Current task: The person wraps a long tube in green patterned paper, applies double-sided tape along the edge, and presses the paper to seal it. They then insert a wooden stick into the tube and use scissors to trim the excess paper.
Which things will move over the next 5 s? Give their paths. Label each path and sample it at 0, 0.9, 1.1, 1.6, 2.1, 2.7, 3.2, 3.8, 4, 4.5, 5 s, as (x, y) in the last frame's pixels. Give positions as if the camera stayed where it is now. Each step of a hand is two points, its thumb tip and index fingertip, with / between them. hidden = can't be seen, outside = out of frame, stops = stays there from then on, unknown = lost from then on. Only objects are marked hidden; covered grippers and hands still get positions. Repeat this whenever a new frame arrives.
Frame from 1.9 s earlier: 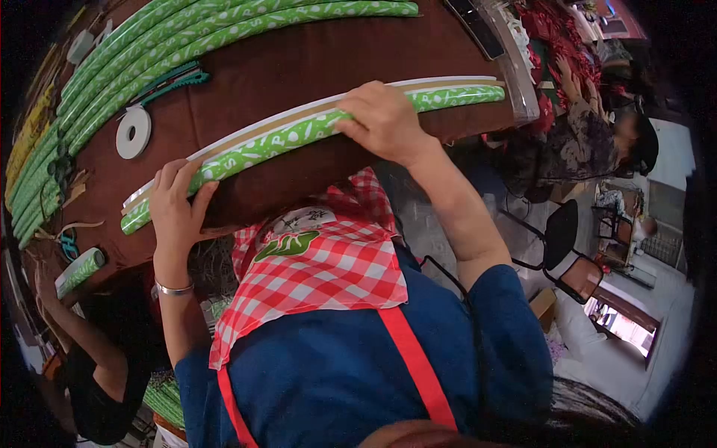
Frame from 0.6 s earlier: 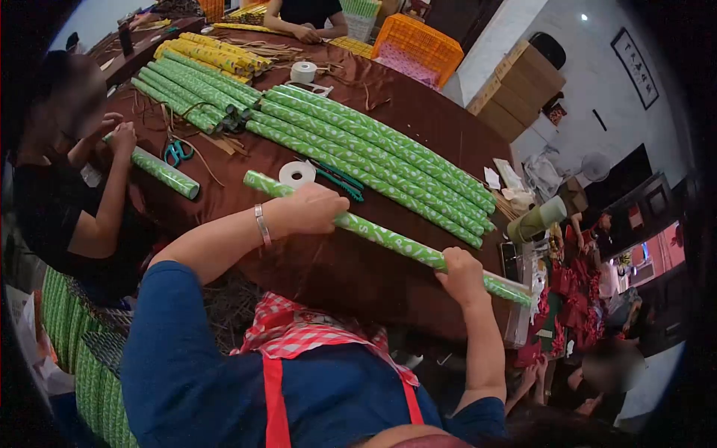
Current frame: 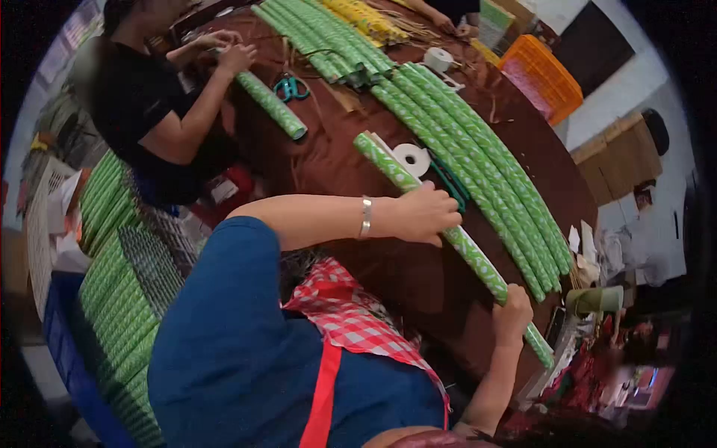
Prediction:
green patterned paper tube: (457, 235) (436, 260) (431, 259) (415, 237) (437, 262) (457, 285) (447, 272) (436, 258) (440, 256) (442, 255) (449, 248)
left hand: (435, 237)/(447, 221) (414, 254)/(425, 238) (412, 257)/(425, 240) (345, 146)/(338, 143) (404, 236)/(412, 220) (404, 231)/(409, 216) (419, 211)/(416, 205) (407, 236)/(412, 214) (408, 236)/(413, 215) (423, 216)/(418, 201) (438, 199)/(431, 187)
right hand: (499, 299)/(507, 293) (456, 300)/(477, 295) (455, 305)/(475, 299) (457, 302)/(476, 298) (462, 304)/(479, 301) (517, 338)/(516, 339) (523, 337)/(523, 335) (525, 337)/(521, 337) (518, 331)/(516, 334) (519, 320)/(513, 331) (527, 303)/(523, 315)

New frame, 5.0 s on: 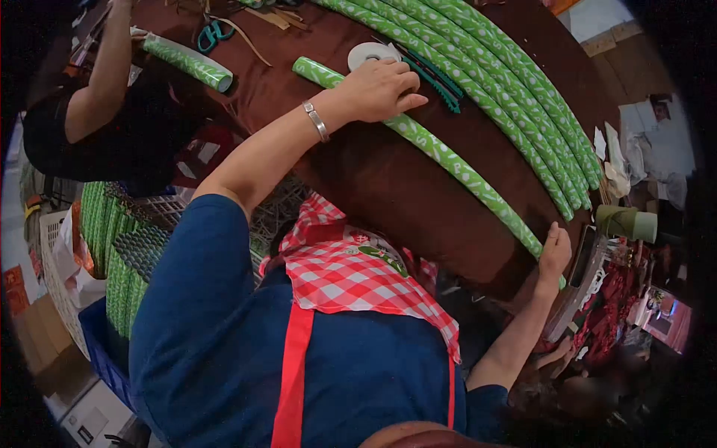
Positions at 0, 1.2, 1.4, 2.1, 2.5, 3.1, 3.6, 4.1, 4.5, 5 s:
green patterned paper tube: (450, 161) (436, 157) (436, 158) (454, 180) (464, 192) (482, 213) (474, 203) (459, 187) (456, 182) (448, 173)
left hand: (421, 103)/(408, 89) (347, 107)/(353, 66) (318, 83)/(303, 39) (447, 229)/(476, 186) (442, 222)/(477, 196) (441, 216)/(475, 191) (443, 219)/(476, 194) (472, 275)/(511, 241) (389, 165)/(391, 108) (311, 84)/(287, 50)
right hand: (554, 225)/(550, 236) (482, 216)/(492, 209) (483, 214)/(493, 207) (481, 216)/(495, 207) (455, 211)/(487, 191) (524, 286)/(548, 285) (510, 263)/(531, 253) (501, 257)/(520, 240) stops

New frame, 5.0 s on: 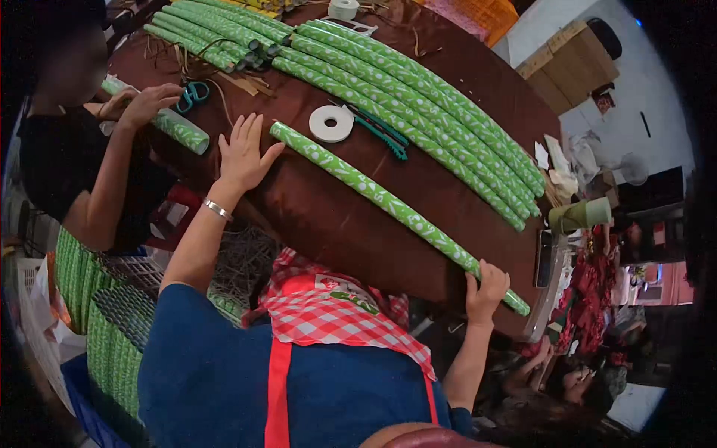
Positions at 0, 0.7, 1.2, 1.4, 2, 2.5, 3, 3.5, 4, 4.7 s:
green patterned paper tube: (403, 213) (414, 77) (431, 87) (431, 87) (431, 87) hidden hidden hidden hidden hidden
green patterned paper tube: hidden hidden hidden hidden hidden hidden (164, 432) (156, 420) (289, 271) (460, 238)
left hand: (278, 147)/(257, 115) (277, 146)/(260, 126) (276, 143)/(260, 127) (272, 143)/(261, 133) (268, 139)/(254, 137) (183, 245)/(178, 244) (177, 416)/(166, 414) (162, 391)/(156, 384) (370, 235)/(356, 213) (439, 279)/(442, 240)
right hand: (468, 274)/(481, 261) (477, 144)/(487, 132) (409, 196)/(411, 195) (407, 196)/(410, 194) (414, 195)/(414, 195) (415, 198)/(414, 195) (424, 189)/(425, 188) (414, 197)/(415, 193) (285, 338)/(267, 329) (521, 293)/(525, 281)

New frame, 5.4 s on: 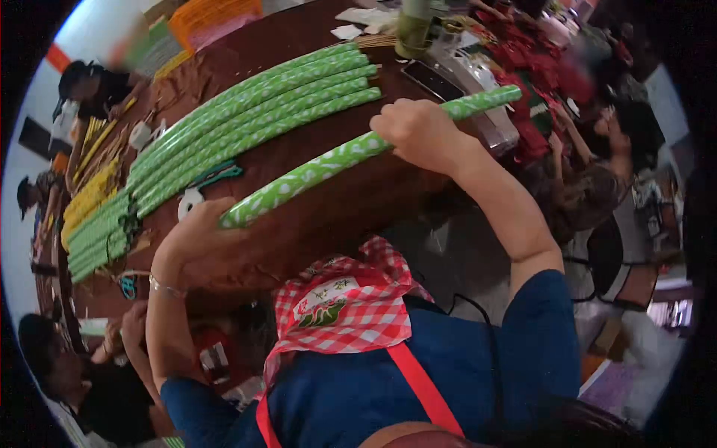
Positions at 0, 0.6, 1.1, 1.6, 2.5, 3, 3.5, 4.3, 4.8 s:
green patterned paper tube: (353, 152) (324, 183) (278, 182) (267, 209) (276, 207) (314, 191) (333, 183) (325, 174) (325, 174)
white tape roll: (190, 205) (190, 205) (190, 205) (190, 205) (190, 204) (319, 156) (341, 146) (346, 152) (347, 151)
left hand: (242, 234)/(236, 222) (229, 232)/(223, 218) (229, 220)/(217, 208) (242, 236)/(231, 223) (204, 207)/(189, 213) (300, 163)/(320, 156) (329, 149)/(342, 152) (337, 170)/(349, 162) (339, 172)/(350, 163)
right hand: (387, 132)/(387, 131) (361, 178)/(362, 164) (336, 167)/(331, 148) (347, 182)/(347, 164) (333, 195)/(327, 175) (334, 199)/(332, 179) (417, 138)/(423, 134) (368, 144)/(366, 139) (368, 143)/(369, 139)

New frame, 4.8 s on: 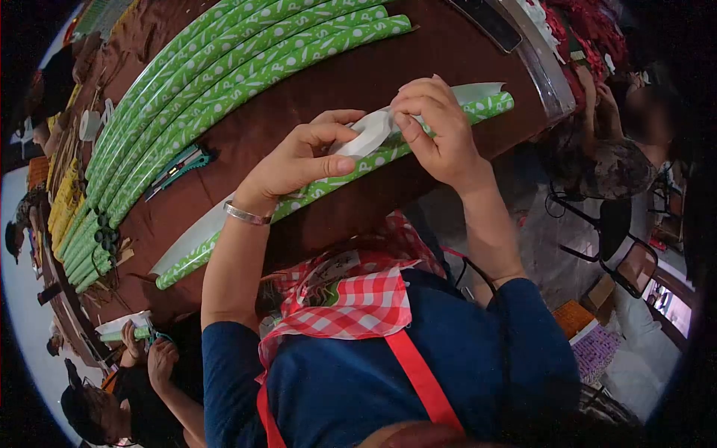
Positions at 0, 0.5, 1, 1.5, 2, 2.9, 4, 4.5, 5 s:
green patterned paper tube: (327, 179) (327, 179) (348, 164) (367, 159) (375, 161) (379, 158) (358, 169) (353, 173) (350, 178)
white tape roll: (364, 134) (358, 134) (349, 130) (355, 128) (358, 130) (357, 128) (305, 151) (272, 158) (265, 162)
left hand: (352, 171)/(367, 145) (350, 161)/(354, 153) (339, 153)/(353, 149) (348, 147)/(358, 144) (343, 152)/(354, 144) (348, 151)/(355, 144) (319, 176)/(299, 161) (283, 165)/(268, 165) (284, 175)/(261, 170)
right hand: (398, 118)/(399, 112) (432, 100)/(434, 97) (486, 84)/(485, 82) (494, 79)/(495, 80) (496, 79)/(499, 80) (495, 77)/(499, 81) (491, 78)/(497, 78) (491, 79)/(500, 71) (495, 78)/(501, 72)

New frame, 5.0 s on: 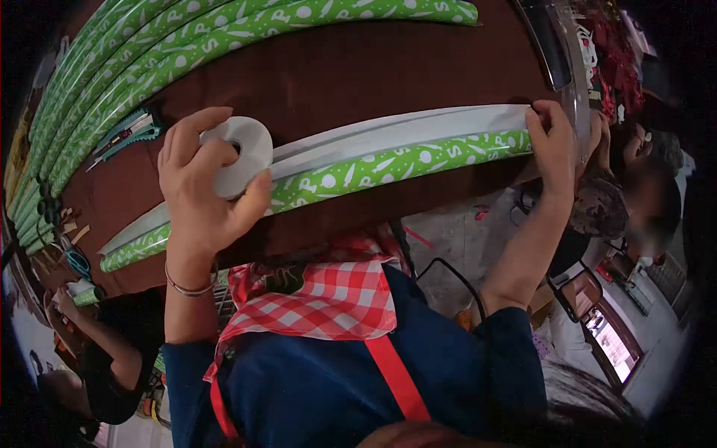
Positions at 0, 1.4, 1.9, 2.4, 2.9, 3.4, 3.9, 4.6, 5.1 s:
green patterned paper tube: (336, 175) (337, 178) (336, 173) (298, 187) (281, 195) (277, 195) (254, 201) stops
white tape roll: (235, 155) (228, 146) (226, 146) (228, 147) (230, 147) (228, 148) (222, 140) (212, 128) hidden
left hand: (260, 174)/(229, 164) (250, 161)/(226, 154) (249, 161)/(224, 154) (250, 162)/(227, 153) (250, 164)/(225, 157) (248, 173)/(220, 162) (247, 147)/(224, 128) (203, 154)/(215, 128) (166, 228)/(144, 206)
right hand: (531, 111)/(537, 105) (530, 112)/(534, 105) (537, 112)/(544, 108) (339, 195)/(340, 158) (310, 203)/(309, 163) (310, 202)/(310, 161) (314, 194)/(305, 157) stops

